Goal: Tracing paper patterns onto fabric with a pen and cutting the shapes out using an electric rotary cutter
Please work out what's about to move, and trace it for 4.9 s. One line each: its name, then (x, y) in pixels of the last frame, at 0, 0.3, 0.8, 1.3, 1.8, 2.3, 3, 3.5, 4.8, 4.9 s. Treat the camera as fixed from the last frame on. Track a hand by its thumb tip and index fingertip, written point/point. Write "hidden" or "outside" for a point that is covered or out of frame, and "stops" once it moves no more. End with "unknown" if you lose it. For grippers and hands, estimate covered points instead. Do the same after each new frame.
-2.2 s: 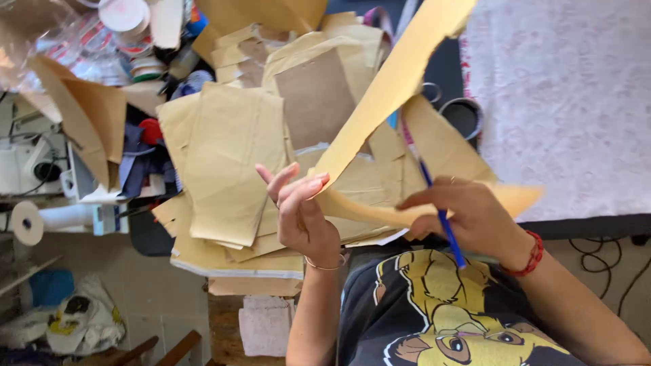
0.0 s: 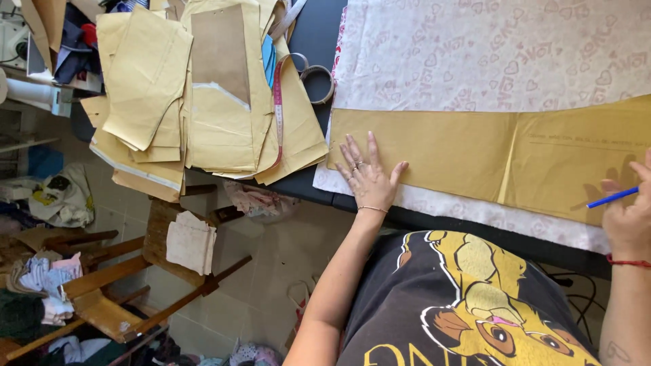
long tan paper trouser pattern: (511, 158) (517, 173) (514, 167) (510, 165) (510, 162) (505, 160) (515, 158) stops
blue pen: (613, 197) (612, 221) (615, 208) (621, 203) outside outside outside outside outside outside
white fabric with pink heart print: (498, 61) (498, 61) (498, 61) (498, 61) (498, 61) (498, 61) (498, 61) (498, 61) (570, 64) (568, 64)
left hand: (407, 164)/(370, 133) (409, 171)/(380, 137) (399, 162)/(374, 131) (400, 157)/(373, 127) (400, 156)/(375, 124) (409, 153)/(384, 122) (522, 174)/(532, 147) (539, 187)/(531, 135) (493, 108)/(474, 75) (484, 97)/(463, 67)
right hand: (616, 184)/(634, 167) (601, 206)/(630, 186) (600, 198)/(628, 176) (607, 193)/(635, 171) (635, 192)/outside outside outside outside outside outside

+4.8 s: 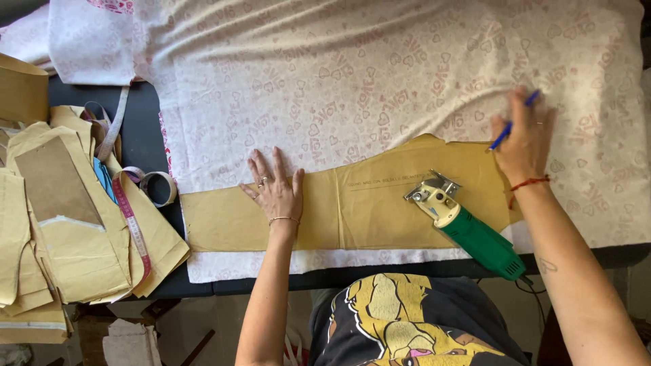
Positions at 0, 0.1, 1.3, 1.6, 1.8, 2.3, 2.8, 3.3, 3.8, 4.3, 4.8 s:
blue pen: (514, 121) (522, 117) (589, 178) (456, 205) (375, 221) (196, 256) (244, 252) (389, 243) (390, 249) (460, 255) (469, 210)
left hand: (301, 171)/(275, 150) (291, 164)/(264, 145) (282, 192)/(262, 173) (261, 228)/(233, 212) (241, 228)/(211, 214) (190, 245)/(197, 236) (180, 251)/(185, 241) (199, 251)/(204, 239) (361, 239)/(352, 212) stops
right hand: (489, 118)/(502, 98) (504, 113)/(519, 93) (570, 169)/(583, 171) unknown

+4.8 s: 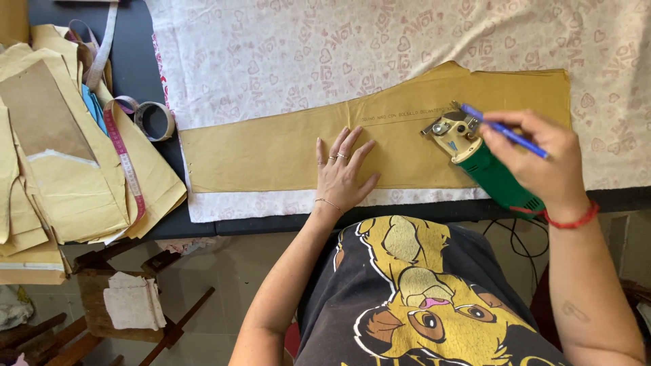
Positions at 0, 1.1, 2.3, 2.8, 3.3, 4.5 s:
blue pen: (503, 130) (331, 98) (415, 77) (534, 64) (550, 78) (382, 158)
left hand: (376, 172)/(372, 145) (269, 156)/(246, 133) (246, 158)/(199, 136) (399, 115)/(406, 110) (440, 104)/(452, 73) (142, 141)/(114, 126)
right hand: (483, 134)/(483, 125) (322, 95)/(321, 92) (408, 77)/(406, 78) (514, 62)/(519, 56) (533, 75)/(537, 68) (357, 131)/(357, 110)

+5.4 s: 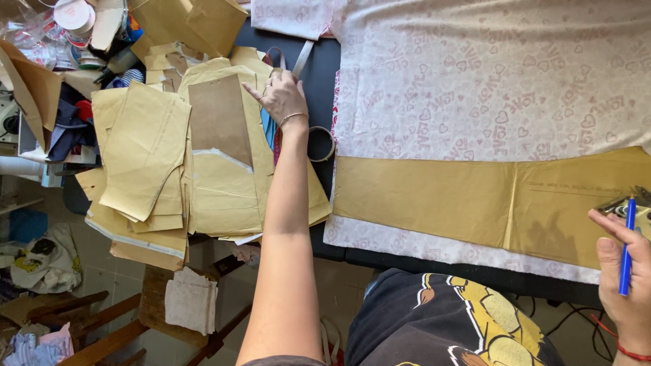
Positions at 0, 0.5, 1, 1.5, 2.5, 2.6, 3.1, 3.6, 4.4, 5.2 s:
blue pen: (628, 244) outside outside outside outside outside outside outside outside outside
pink and white measuring tape: (285, 69) (458, 102) (590, 159) (581, 168) (575, 166) (571, 166) (551, 168) (539, 166) (519, 167) (519, 167)
white fabric with pink heart print: (498, 79) (498, 79) (498, 79) (498, 79) (498, 79) (498, 79) (498, 79) (498, 79) outside outside
left hand: (299, 83)/(293, 85) (603, 134)/(622, 124) outside outside outside outside outside outside outside outside
right hand: (605, 240)/(599, 218) outside outside outside outside outside outside outside outside outside

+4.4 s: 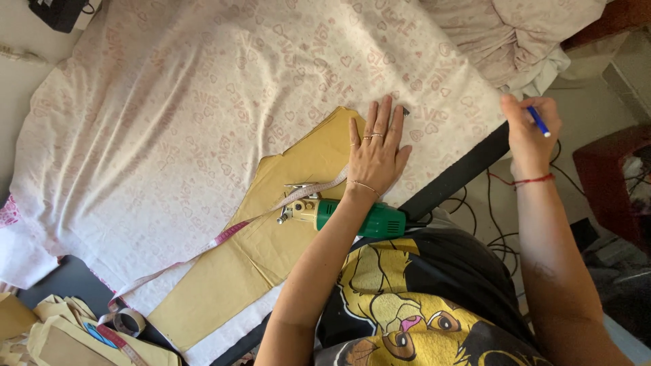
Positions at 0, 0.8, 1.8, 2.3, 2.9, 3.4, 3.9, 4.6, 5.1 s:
blue pen: (537, 120) (558, 112) (563, 134) (551, 114) (535, 116) (392, 21) (371, 9) (357, 83) (409, 154)
white fabric with pink heart print: (239, 120) (244, 116) (247, 118) (241, 118) (243, 121) (237, 123) (231, 119) (222, 117) (224, 123)
left hand: (406, 144)/(401, 109) (427, 155)/(395, 105) (409, 144)/(394, 105) (421, 151)/(400, 108) (428, 155)/(402, 90) (227, 108)/(223, 98) (148, 110)/(144, 113) (279, 133)/(264, 97) (328, 130)/(326, 120)
right hand: (507, 99)/(519, 110) (513, 96)/(544, 104) (546, 109)/(566, 123) (534, 90)/(547, 106) (516, 100)/(532, 106) (376, 12)/(383, 14) outside (338, 79)/(346, 71) (390, 149)/(389, 134)

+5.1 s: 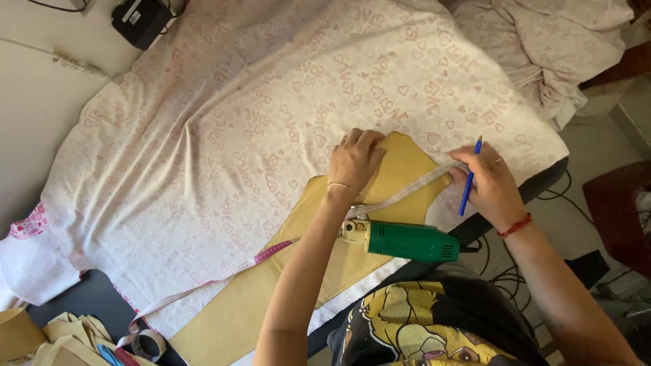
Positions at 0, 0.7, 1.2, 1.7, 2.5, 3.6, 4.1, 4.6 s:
long tan paper trouser pattern: (290, 266) (289, 269) (286, 271) (286, 269) (312, 251) (307, 260) stops
blue pen: (471, 177) (466, 175) (418, 241) (409, 255) (536, 247) (555, 153) (461, 124) (493, 166)
green electric rotary cutter: (392, 239) (392, 239) (386, 234) (400, 244) (502, 222) (516, 140) stops
left hand: (382, 151)/(379, 141) (419, 246)/(415, 207) (389, 256)/(381, 223) (361, 175)/(347, 165) (388, 143)/(381, 145) (471, 163)/(430, 119) (471, 168)/(433, 123) (473, 163)/(433, 117)
right hand: (449, 171)/(451, 157) (439, 175)/(456, 166) (391, 254)/(398, 226) (402, 267)/(384, 233) (499, 250)/(520, 211) (534, 132)/(510, 120) (453, 124)/(449, 118) (487, 162)/(482, 158)

